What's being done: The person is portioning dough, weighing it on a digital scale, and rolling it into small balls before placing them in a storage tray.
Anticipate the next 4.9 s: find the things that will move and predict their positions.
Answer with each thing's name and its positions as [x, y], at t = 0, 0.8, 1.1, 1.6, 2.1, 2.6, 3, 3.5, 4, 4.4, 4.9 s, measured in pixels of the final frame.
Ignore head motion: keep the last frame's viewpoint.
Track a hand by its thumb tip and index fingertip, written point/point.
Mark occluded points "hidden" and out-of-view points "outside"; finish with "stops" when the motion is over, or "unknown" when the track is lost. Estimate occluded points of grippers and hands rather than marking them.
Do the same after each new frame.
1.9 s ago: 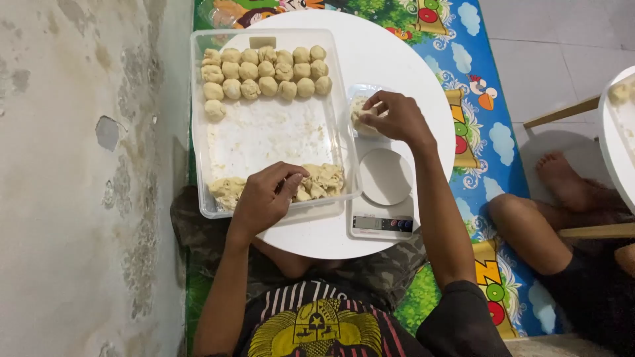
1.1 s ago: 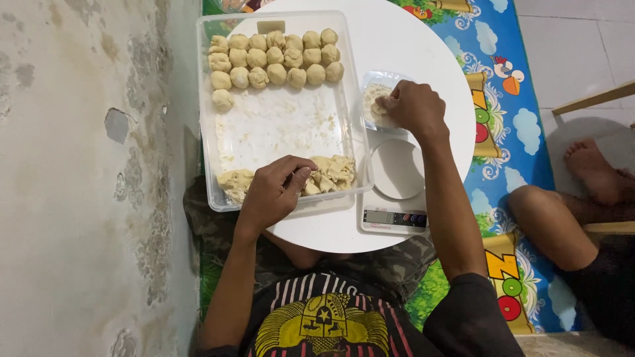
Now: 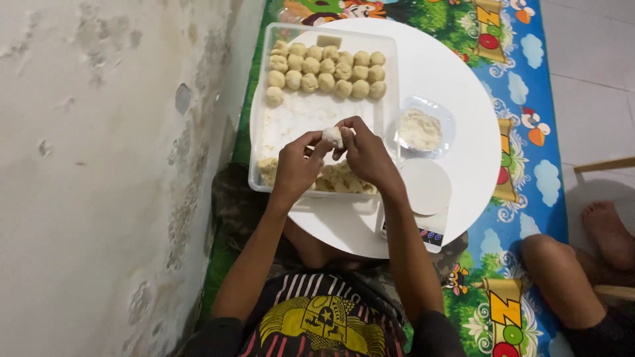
floured dough ball: [332, 137] [342, 145] [339, 148] [331, 152] [336, 147] [336, 150] [341, 149] [340, 145] [341, 146] [332, 147] [335, 146]
left hand: [328, 141]/[330, 135] [334, 152]/[338, 140] [331, 158]/[329, 136] [328, 145]/[332, 143] [327, 140]/[338, 137] [335, 146]/[333, 160] [321, 140]/[329, 171] [326, 151]/[331, 168] [326, 143]/[328, 174] [321, 137]/[320, 161] [328, 138]/[325, 154]
right hand: [340, 129]/[333, 128] [332, 147]/[335, 149] [338, 149]/[342, 155] [346, 147]/[343, 167] [338, 146]/[343, 165] [350, 149]/[344, 173] [337, 155]/[347, 166] [341, 155]/[347, 167] [348, 153]/[348, 165] [322, 170]/[343, 140] [339, 150]/[339, 137]

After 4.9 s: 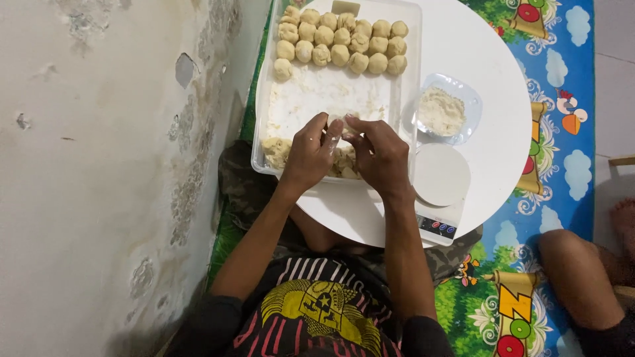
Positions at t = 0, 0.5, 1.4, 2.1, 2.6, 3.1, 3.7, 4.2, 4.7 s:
left hand: [336, 120]/[334, 137] [332, 121]/[337, 118] [335, 120]/[331, 145] [334, 126]/[333, 120] [341, 143]/[349, 120] [331, 128]/[336, 131] [357, 145]/[351, 107] [331, 127]/[344, 131] [344, 133]/[346, 111]
right hand: [348, 133]/[349, 119] [344, 134]/[362, 102] [338, 151]/[354, 155] [359, 139]/[353, 164] [349, 138]/[362, 160] [351, 142]/[351, 163] [359, 134]/[362, 159] [342, 150]/[353, 157] [360, 134]/[355, 152]

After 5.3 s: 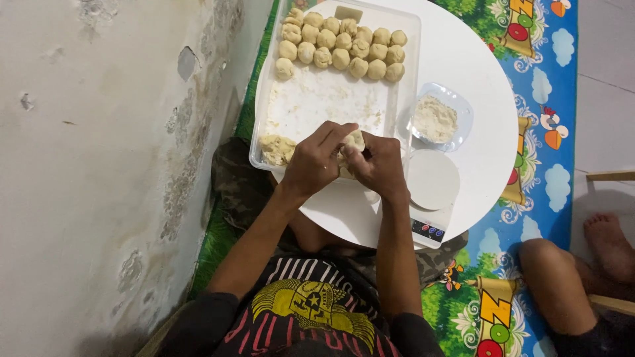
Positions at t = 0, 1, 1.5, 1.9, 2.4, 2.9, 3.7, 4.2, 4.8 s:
floured dough ball: [351, 143] [346, 139] [336, 136] [348, 145] [347, 127] [353, 136] [339, 139] [354, 146] [343, 144]
left hand: [342, 139]/[358, 130] [338, 135]/[349, 109] [336, 133]/[344, 122] [339, 137]/[361, 131] [347, 137]/[343, 110] [342, 139]/[355, 123] [323, 125]/[349, 115] [344, 135]/[354, 132] [334, 126]/[342, 132]
right hand: [348, 146]/[358, 161] [342, 143]/[349, 154] [353, 139]/[345, 157] [345, 148]/[352, 161] [359, 139]/[353, 157] [341, 142]/[362, 155] [335, 152]/[354, 149] [351, 147]/[359, 146] [345, 154]/[352, 158]

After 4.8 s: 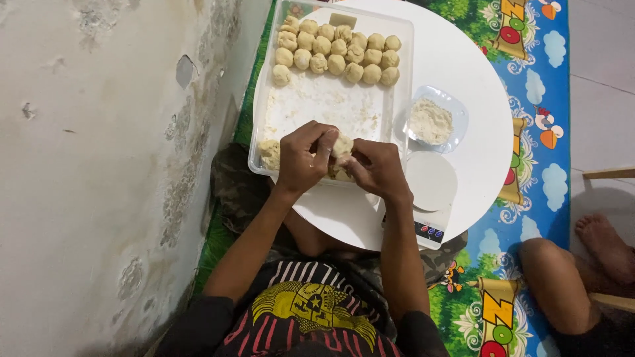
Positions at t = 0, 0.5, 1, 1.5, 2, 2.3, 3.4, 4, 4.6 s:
floured dough ball: [341, 147] [347, 143] [334, 148] [342, 147] [340, 131] [341, 132] [346, 133] [343, 139] [345, 140]
left hand: [332, 129]/[340, 135] [360, 158]/[356, 130] [327, 134]/[336, 142] [361, 158]/[356, 148] [327, 117]/[347, 138] [343, 158]/[361, 139] [341, 146]/[353, 120] [317, 130]/[339, 108] [331, 111]/[355, 142]
right hand: [343, 157]/[350, 161] [361, 141]/[358, 158] [338, 158]/[343, 148] [349, 148]/[348, 154] [372, 155]/[348, 120] [383, 116]/[359, 120] [349, 141]/[351, 109] [341, 149]/[352, 150] [331, 156]/[332, 119]

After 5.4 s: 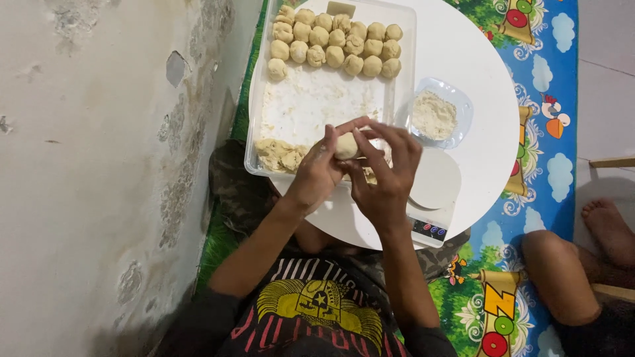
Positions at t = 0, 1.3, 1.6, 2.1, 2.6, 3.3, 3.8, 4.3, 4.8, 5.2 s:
floured dough ball: [345, 146] hidden hidden [335, 156] [352, 138] [298, 111] [286, 113] [291, 92] [298, 65] [294, 63]
left hand: [327, 134]/[360, 126] [312, 110]/[332, 155] [319, 108]/[325, 161] [304, 108]/[367, 110] [348, 123]/[365, 135] [271, 72]/[321, 83] [259, 75]/[298, 86] [256, 75]/[296, 79] [297, 118]/[293, 101] [326, 144]/[310, 130]
right hand: [342, 155]/[355, 132] [328, 178]/[332, 185] [352, 175]/[349, 173] [335, 159]/[339, 146] [358, 133]/[348, 116] [295, 126]/[291, 105] [288, 118]/[276, 100] [303, 106]/[293, 85] [304, 77]/[296, 61] [300, 76]/[302, 69]

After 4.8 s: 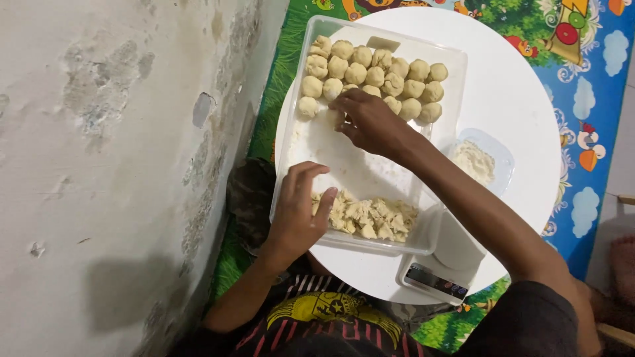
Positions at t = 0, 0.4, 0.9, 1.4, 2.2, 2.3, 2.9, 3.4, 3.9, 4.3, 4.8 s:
ragged piece of dough: hidden hidden hidden hidden hidden hidden [357, 210] [389, 210] [395, 211] [367, 197] [336, 195]
left hand: [333, 191]/[330, 170] [358, 209]/[341, 186] [331, 209]/[339, 187] [339, 221]/[339, 199] [337, 218]/[349, 192] [345, 225]/[348, 190] [349, 225]/[351, 194] [409, 259]/[394, 190] [377, 218]/[389, 206] [363, 199]/[369, 204] [332, 192]/[354, 176]
right hand: [339, 128]/[332, 110] [334, 123]/[337, 115] [361, 124]/[353, 102] [353, 122]/[336, 114] [361, 225]/[365, 200] [357, 221]/[362, 197] [362, 224]/[367, 205] [389, 208]/[383, 180] [411, 221]/[400, 206] [421, 211]/[419, 202] [384, 243]/[371, 226]

